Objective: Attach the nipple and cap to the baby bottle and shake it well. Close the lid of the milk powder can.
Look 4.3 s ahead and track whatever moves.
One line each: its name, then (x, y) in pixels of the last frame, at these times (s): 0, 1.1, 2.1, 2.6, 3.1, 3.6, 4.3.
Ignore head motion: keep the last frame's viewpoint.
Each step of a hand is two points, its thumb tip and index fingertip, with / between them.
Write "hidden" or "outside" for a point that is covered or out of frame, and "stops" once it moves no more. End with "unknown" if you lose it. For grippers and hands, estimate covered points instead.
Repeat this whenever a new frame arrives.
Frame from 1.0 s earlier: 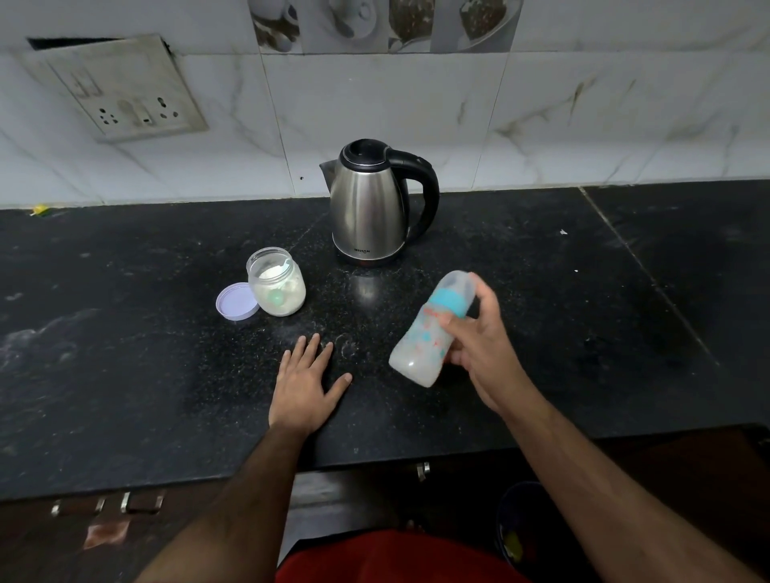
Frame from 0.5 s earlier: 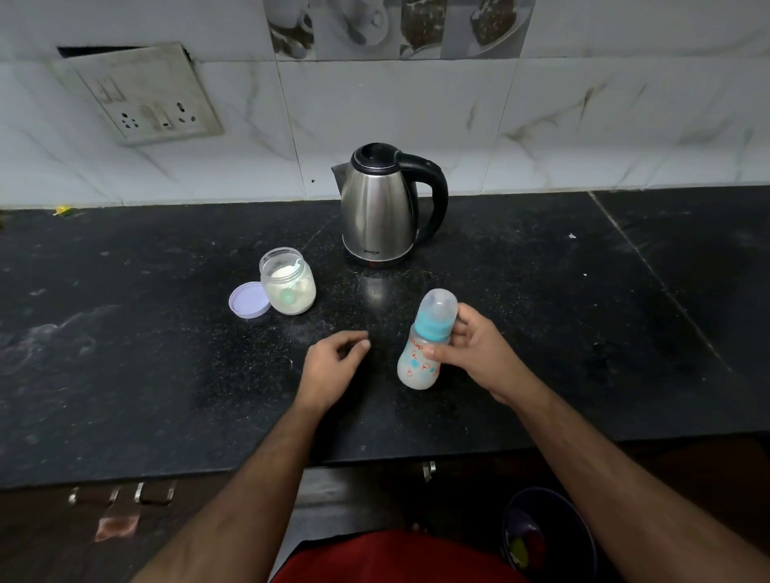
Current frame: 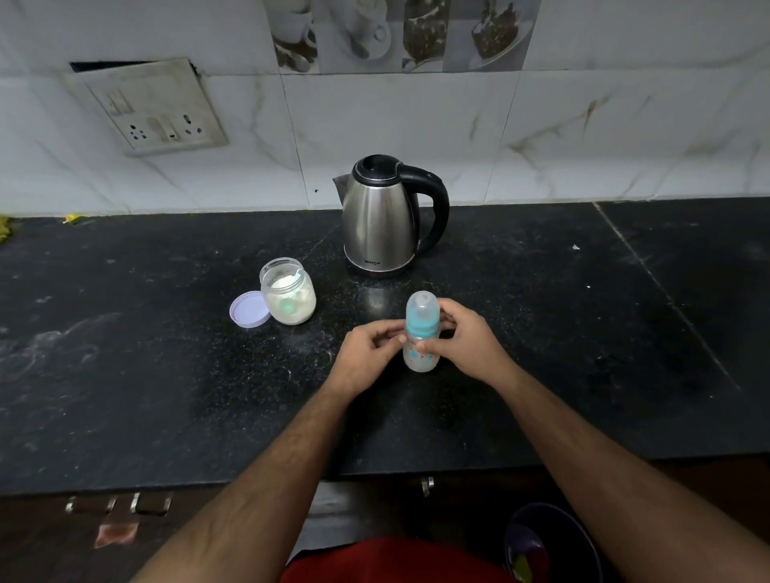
baby bottle with teal collar: (421, 332) (416, 284) stops
clear milk powder jar: (288, 292) (288, 292) (288, 292) (288, 291) (289, 290) (335, 294) (338, 296)
round lavender lid: (250, 309) (250, 309) (250, 309) (253, 305) (256, 305) (286, 264) (323, 257)
left hand: (401, 340)/(409, 322) (398, 302)/(395, 283) (260, 332)/(256, 320) (264, 322)/(249, 283) (267, 320)/(251, 284) (285, 252)/(282, 261) (320, 263)/(338, 240)
right hand: (418, 350)/(420, 307) (429, 301)/(434, 264) (307, 325)/(321, 290) (284, 322)/(313, 264) (276, 316)/(298, 272) (317, 317)/(351, 278) (322, 316)/(349, 273)

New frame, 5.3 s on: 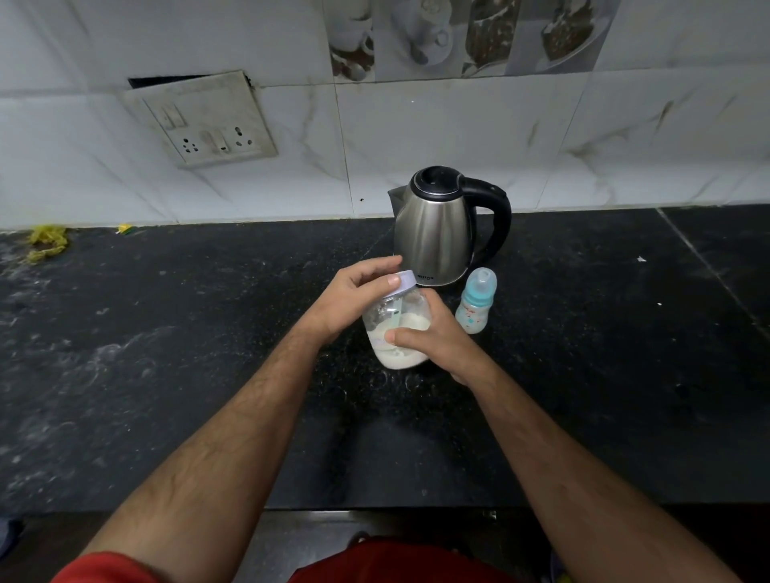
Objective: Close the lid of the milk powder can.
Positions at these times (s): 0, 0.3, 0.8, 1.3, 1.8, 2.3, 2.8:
clear milk powder jar: (398, 327) (415, 319) (408, 325) (399, 335) (417, 337) (411, 319) (409, 302)
round lavender lid: (391, 284) (408, 279) (400, 282) (396, 291) (412, 304) (410, 297) (408, 283)
left hand: (400, 280)/(406, 260) (372, 282)/(375, 266) (422, 289)/(411, 258) (415, 302)/(413, 270) (395, 316)/(401, 315) (400, 312)/(394, 301) (405, 305)/(389, 290)
right hand: (385, 338)/(400, 297) (399, 331)/(423, 291) (388, 339)/(416, 290) (382, 352)/(403, 305) (396, 357)/(428, 308) (405, 346)/(423, 298) (408, 326)/(420, 278)

